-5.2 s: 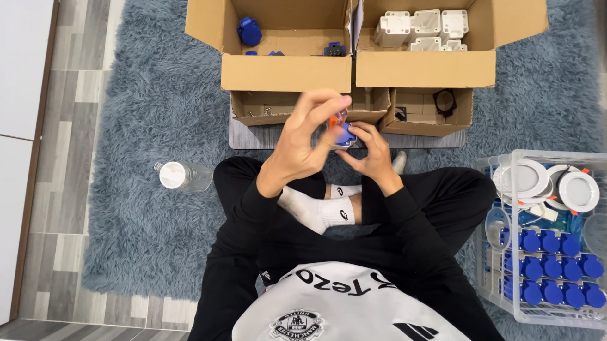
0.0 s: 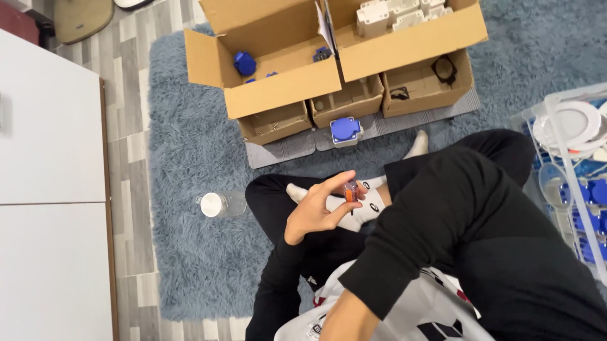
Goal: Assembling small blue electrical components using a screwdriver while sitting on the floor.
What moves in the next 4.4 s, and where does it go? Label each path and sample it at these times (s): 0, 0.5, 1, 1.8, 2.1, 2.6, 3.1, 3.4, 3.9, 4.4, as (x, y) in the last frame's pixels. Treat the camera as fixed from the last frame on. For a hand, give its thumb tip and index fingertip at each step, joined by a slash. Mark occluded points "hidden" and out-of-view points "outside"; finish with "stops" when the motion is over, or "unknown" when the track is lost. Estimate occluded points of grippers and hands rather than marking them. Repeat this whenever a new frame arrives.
orange-handled screwdriver: (351, 192) (355, 192) (355, 194) (360, 196) (359, 200) (350, 199) (340, 203) (341, 197) (311, 128) (297, 129)
left hand: (359, 204)/(355, 169) (361, 205)/(359, 169) (363, 207)/(361, 170) (368, 211)/(369, 174) (365, 212)/(368, 178) (356, 215)/(354, 175) (340, 211)/(340, 195) (334, 201)/(332, 182) (301, 191)/(290, 179) (307, 185)/(305, 174)

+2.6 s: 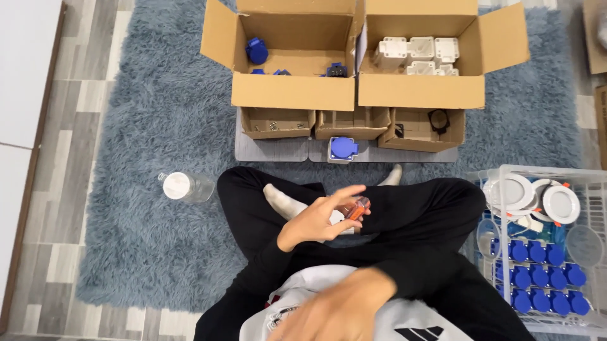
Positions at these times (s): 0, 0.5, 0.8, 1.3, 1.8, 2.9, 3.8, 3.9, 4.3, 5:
orange-handled screwdriver: (355, 211) (340, 213) (344, 207) (330, 134) (314, 131) (394, 183) (394, 183) (396, 182) (361, 193) (291, 164)
small metal screw: hidden hidden hidden hidden (270, 122) (317, 176) (319, 189) (322, 191) (320, 188) (316, 180)
left hand: (357, 227)/(363, 189) (338, 221)/(343, 205) (338, 210)/(341, 192) (300, 193)/(293, 179) (307, 188)/(308, 177) (315, 176)/(319, 167) (317, 188)/(319, 186) (321, 192)/(322, 189) (352, 204)/(351, 176) (305, 174)/(285, 143)
right hand: (316, 333)/(296, 325) (340, 228)/(343, 198) (345, 215)/(352, 200) (352, 147)/(361, 134) (327, 139)/(335, 129) (437, 183)/(438, 176) (435, 180)/(435, 165) (436, 179)/(439, 162) (370, 195)/(379, 170) (333, 174)/(332, 162)

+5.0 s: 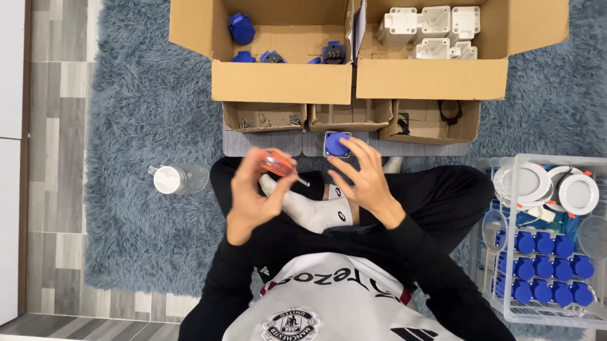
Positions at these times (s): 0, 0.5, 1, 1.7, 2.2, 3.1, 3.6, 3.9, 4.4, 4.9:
orange-handled screwdriver: (280, 167) (259, 129) (284, 113) (314, 107) (321, 110) (325, 110) (325, 112) (326, 115) (333, 113) (331, 113)
small metal screw: (307, 185) (303, 151) (313, 139) hidden hidden hidden hidden hidden hidden hidden
left hand: (295, 175)/(272, 144) (276, 138)/(222, 106) (301, 125)/(266, 94) (333, 126)/(312, 90) (319, 110)/(328, 87) (330, 115)/(342, 85) (328, 116)/(342, 85) (325, 111)/(343, 84) (336, 115)/(349, 88) (346, 122)/(347, 87)

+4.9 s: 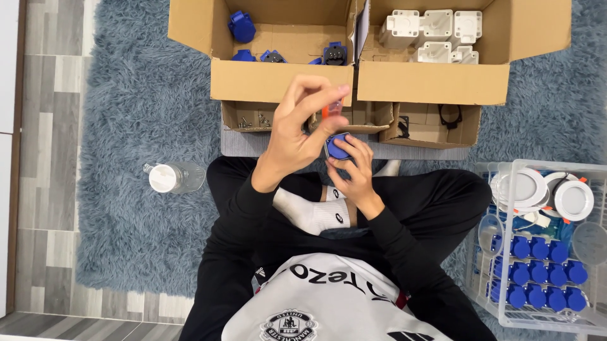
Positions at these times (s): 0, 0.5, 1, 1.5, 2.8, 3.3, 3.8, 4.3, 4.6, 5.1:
orange-handled screwdriver: (332, 112) (331, 114) (341, 113) (339, 117) (323, 225) stops
white socket box with blue lid: (339, 146) (338, 146) (340, 145) (339, 144) (357, 180) (344, 201) stops
left hand: (346, 121)/(348, 86) (331, 113)/(349, 86) (344, 121)/(355, 87) (347, 128)/(348, 88) (323, 233)/(334, 223) (334, 200)/(338, 183) (334, 200)/(340, 184) (330, 200)/(332, 179) (335, 206)/(336, 185) (327, 195)/(335, 189)
right hand: (326, 159)/(329, 159) (326, 159)/(329, 159) (327, 158)/(330, 157) (326, 158)/(329, 157) (349, 193)/(366, 162) (345, 221)/(349, 183) (343, 217)/(345, 186) (345, 211)/(345, 185) (342, 215)/(344, 181) (342, 217)/(340, 190)

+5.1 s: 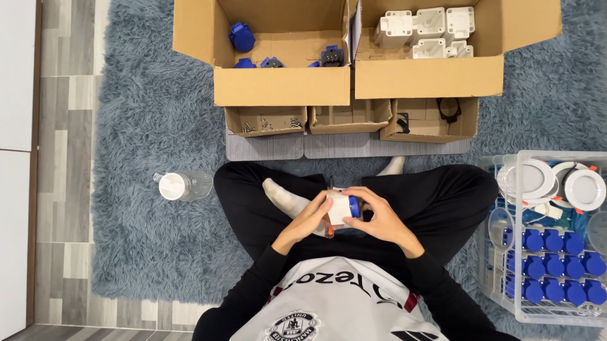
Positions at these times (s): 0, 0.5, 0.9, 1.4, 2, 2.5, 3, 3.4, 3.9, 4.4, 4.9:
left hand: (330, 199)/(339, 194) (345, 226)/(342, 193) (341, 213)/(338, 189) (336, 207)/(337, 188) (330, 201)/(335, 190) (345, 224)/(338, 189) (332, 202)/(339, 193) (345, 220)/(341, 194) (332, 202)/(341, 200) (345, 227)/(341, 190) (343, 213)/(341, 195)
right hand: (346, 221)/(343, 193) (351, 206)/(348, 192) (344, 221)/(343, 188) (346, 219)/(344, 192) (344, 218)/(343, 193) (353, 200)/(347, 193) (347, 222)/(345, 189) (354, 201)/(347, 192) (345, 223)/(342, 195) (354, 206)/(350, 194) (350, 219)/(347, 188)

